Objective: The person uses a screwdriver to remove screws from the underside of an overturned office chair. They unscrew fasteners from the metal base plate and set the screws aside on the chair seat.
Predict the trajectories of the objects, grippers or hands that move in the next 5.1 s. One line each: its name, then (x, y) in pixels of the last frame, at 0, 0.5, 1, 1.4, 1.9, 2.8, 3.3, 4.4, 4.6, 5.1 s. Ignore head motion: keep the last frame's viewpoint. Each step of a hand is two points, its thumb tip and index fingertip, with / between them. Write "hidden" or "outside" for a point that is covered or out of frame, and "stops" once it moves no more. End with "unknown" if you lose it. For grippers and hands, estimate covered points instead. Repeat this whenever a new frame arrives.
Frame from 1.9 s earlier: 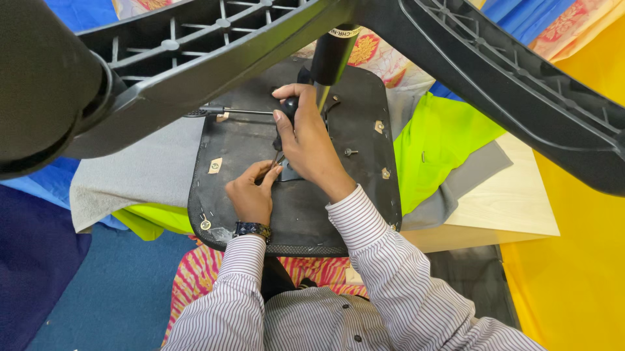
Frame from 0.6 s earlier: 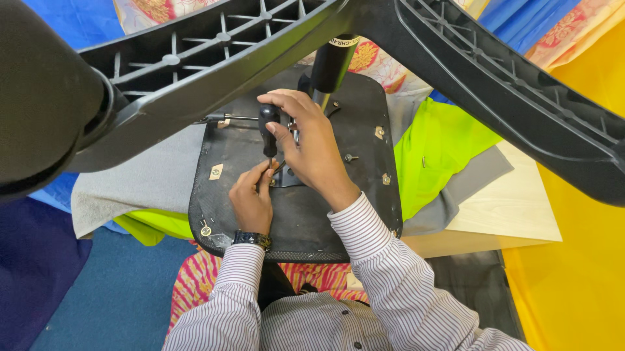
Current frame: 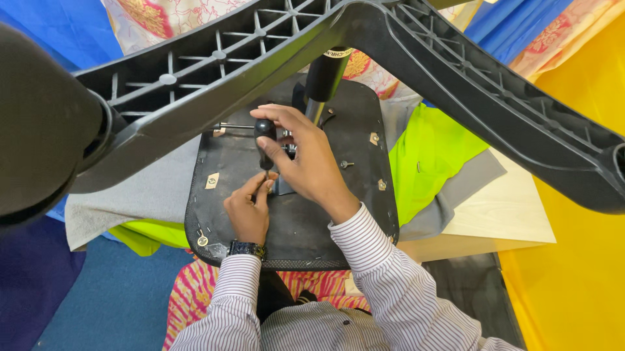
black-handled screwdriver: (266, 154) (269, 158) (273, 158) (274, 158) (274, 159) (272, 162) (274, 158) (275, 157) (278, 157) (342, 126)
right hand: (261, 143)/(255, 113) (268, 142)/(257, 113) (264, 143)/(267, 120) (262, 142)/(262, 113) (267, 141)/(272, 114) (270, 145)/(267, 109) (274, 138)/(267, 106) (274, 138)/(270, 108) (281, 135)/(277, 105) (340, 123)/(334, 101)

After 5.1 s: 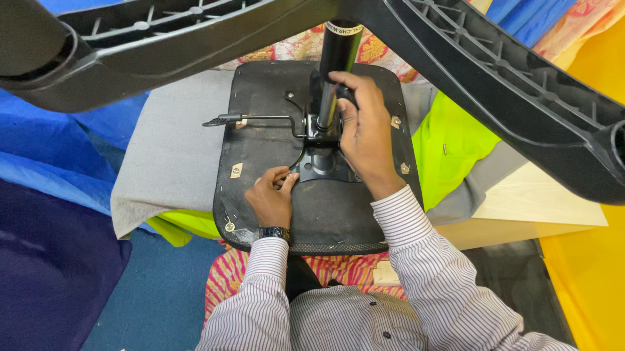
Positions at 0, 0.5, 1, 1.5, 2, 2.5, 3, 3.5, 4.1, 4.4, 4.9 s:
black-handled screwdriver: (346, 101) (315, 179) (313, 182) (306, 188) (333, 204) (329, 216) (321, 179) (336, 184) (337, 182) stops
metal screw with washer: hidden hidden (278, 177) (280, 180) (276, 178) (274, 177) (272, 176) hidden hidden hidden (312, 181)
left hand: (295, 174)/(284, 167) (294, 176)/(291, 170) (292, 166)/(278, 175) (289, 176)/(280, 173) (277, 174)/(271, 172) (275, 172)/(273, 172) (259, 172)/(263, 171) (281, 177)/(278, 166) (290, 172)/(284, 177) (313, 172)/(312, 174) (306, 171)/(302, 169)
right hand: (344, 99)/(336, 77) (300, 184)/(306, 166) (301, 185)/(305, 167) (294, 194)/(288, 170) (294, 188)/(295, 178) (289, 204)/(288, 179) (313, 184)/(313, 172) (325, 196)/(318, 182) (323, 192)/(316, 181) (318, 179)/(320, 179) (318, 182)/(320, 182)

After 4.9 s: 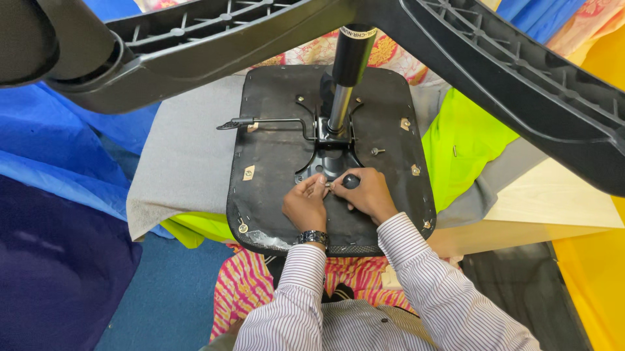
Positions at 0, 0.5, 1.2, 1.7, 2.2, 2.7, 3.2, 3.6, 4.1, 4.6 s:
black-handled screwdriver: (353, 183) (354, 181) (356, 182) (371, 210) (388, 179) (398, 182) (432, 179) (447, 180) (461, 197) (460, 200)
metal screw with washer: (328, 185) (330, 183) hidden hidden (360, 176) (373, 167) stops
left hand: (321, 176)/(317, 174) (326, 180)/(319, 177) (330, 181)/(321, 180) (329, 182)/(318, 185) (328, 186)/(324, 185) (322, 188)/(320, 186) (336, 192)/(333, 188) (408, 215)/(410, 203) (431, 217)/(431, 214) (429, 218)/(431, 210)
right hand: (333, 187)/(335, 187) (336, 185)/(337, 185) (335, 186)/(333, 185) (337, 187)/(332, 186) (360, 177)/(364, 176) (383, 184)/(381, 166) (434, 152)/(437, 148) (457, 168)/(459, 150) (477, 192)/(480, 169) (481, 190)/(479, 163)

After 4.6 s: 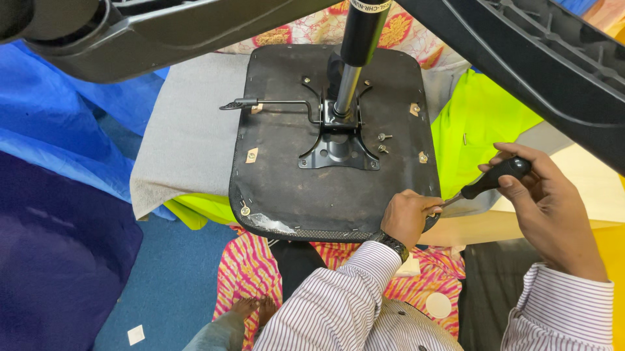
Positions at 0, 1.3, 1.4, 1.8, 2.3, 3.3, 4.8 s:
black-handled screwdriver: (476, 188) (475, 185) (473, 184) (472, 184) (470, 184) (477, 191) (460, 183)
right hand: (500, 179)/(499, 149) (494, 151)/(505, 130) (503, 159)/(516, 128) (493, 163)/(498, 146) (497, 162)/(507, 142) (487, 161)/(498, 145) (471, 163)/(474, 145)

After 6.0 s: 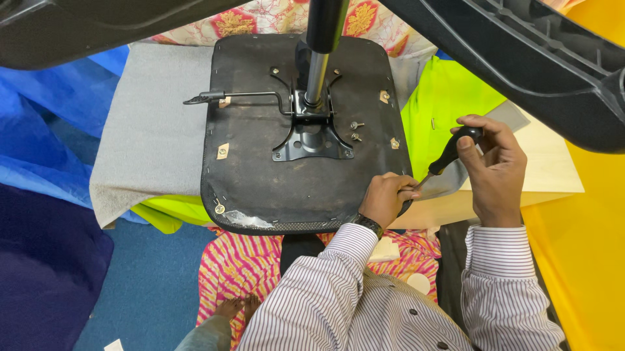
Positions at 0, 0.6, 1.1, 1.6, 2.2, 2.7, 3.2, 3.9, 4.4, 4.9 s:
right hand: (458, 139)/(466, 121) (448, 142)/(464, 120) (444, 144)/(458, 126) (437, 145)/(450, 130) (434, 151)/(449, 126) (448, 143)/(461, 122) (443, 151)/(452, 128) (449, 143)/(468, 113) (459, 139)/(473, 120) (466, 137)/(486, 128)

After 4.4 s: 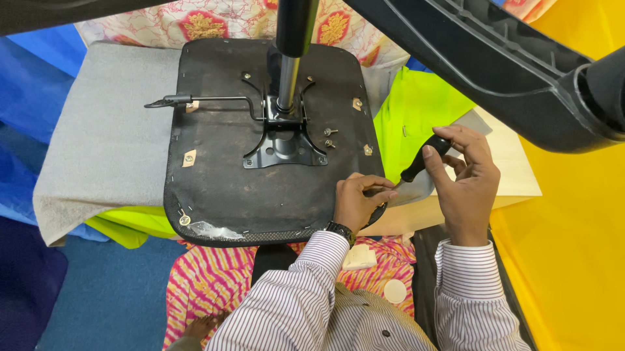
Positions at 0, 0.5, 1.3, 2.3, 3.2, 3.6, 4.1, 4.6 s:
right hand: (426, 152)/(437, 133) (432, 149)/(450, 141) (437, 149)/(436, 129) (434, 152)/(440, 129) (437, 161)/(447, 134) (439, 155)/(447, 130) (439, 159)/(444, 135) (434, 155)/(435, 136)

